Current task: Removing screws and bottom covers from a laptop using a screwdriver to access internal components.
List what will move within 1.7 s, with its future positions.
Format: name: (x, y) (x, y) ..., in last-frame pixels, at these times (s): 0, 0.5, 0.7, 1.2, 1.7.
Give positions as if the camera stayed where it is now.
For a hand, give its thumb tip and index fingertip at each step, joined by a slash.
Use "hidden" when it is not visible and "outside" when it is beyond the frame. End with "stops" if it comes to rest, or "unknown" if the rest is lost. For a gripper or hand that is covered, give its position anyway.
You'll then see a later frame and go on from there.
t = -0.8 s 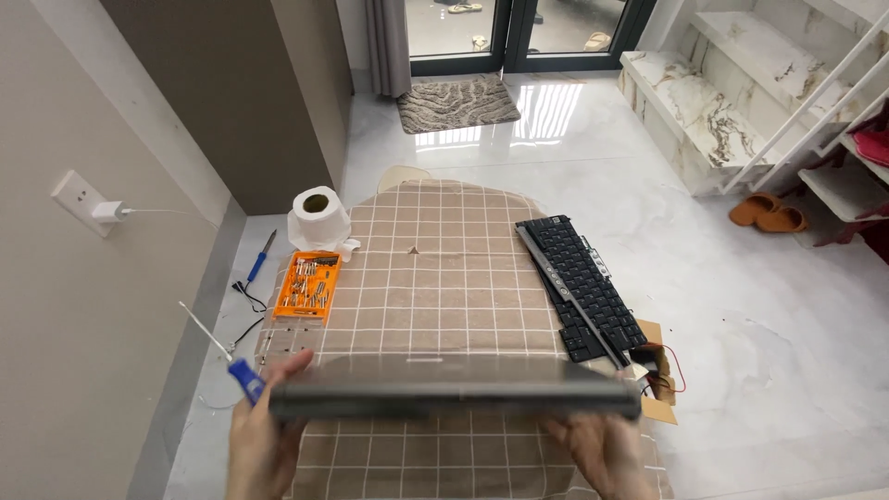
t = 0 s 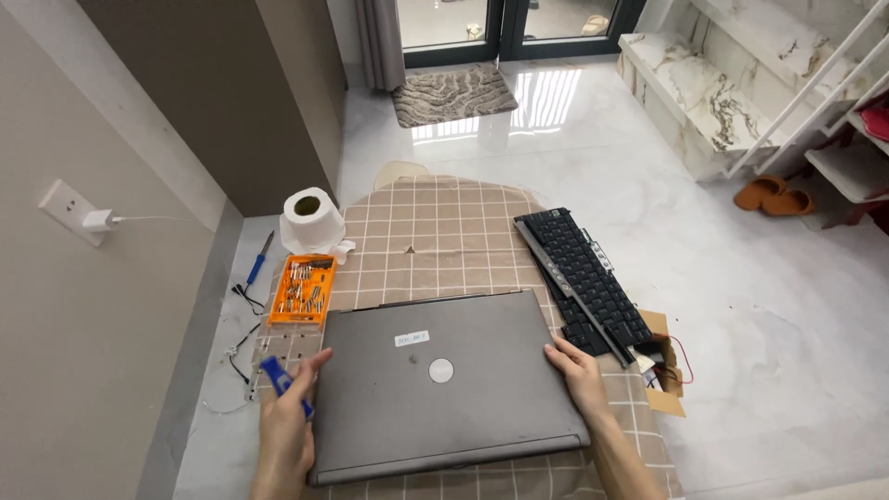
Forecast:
blue-handled screwdriver: (275, 372) (345, 393) (457, 483) (471, 488) (464, 495)
left hand: (309, 360)/(324, 354) (358, 393)/(360, 364) (463, 487)/(464, 413) (486, 462)/(484, 428) (468, 477)/(475, 427)
right hand: (547, 349)/(545, 336) (545, 346)/(551, 321) (562, 314)/(557, 293) (602, 313)/(556, 290) (596, 318)/(554, 295)

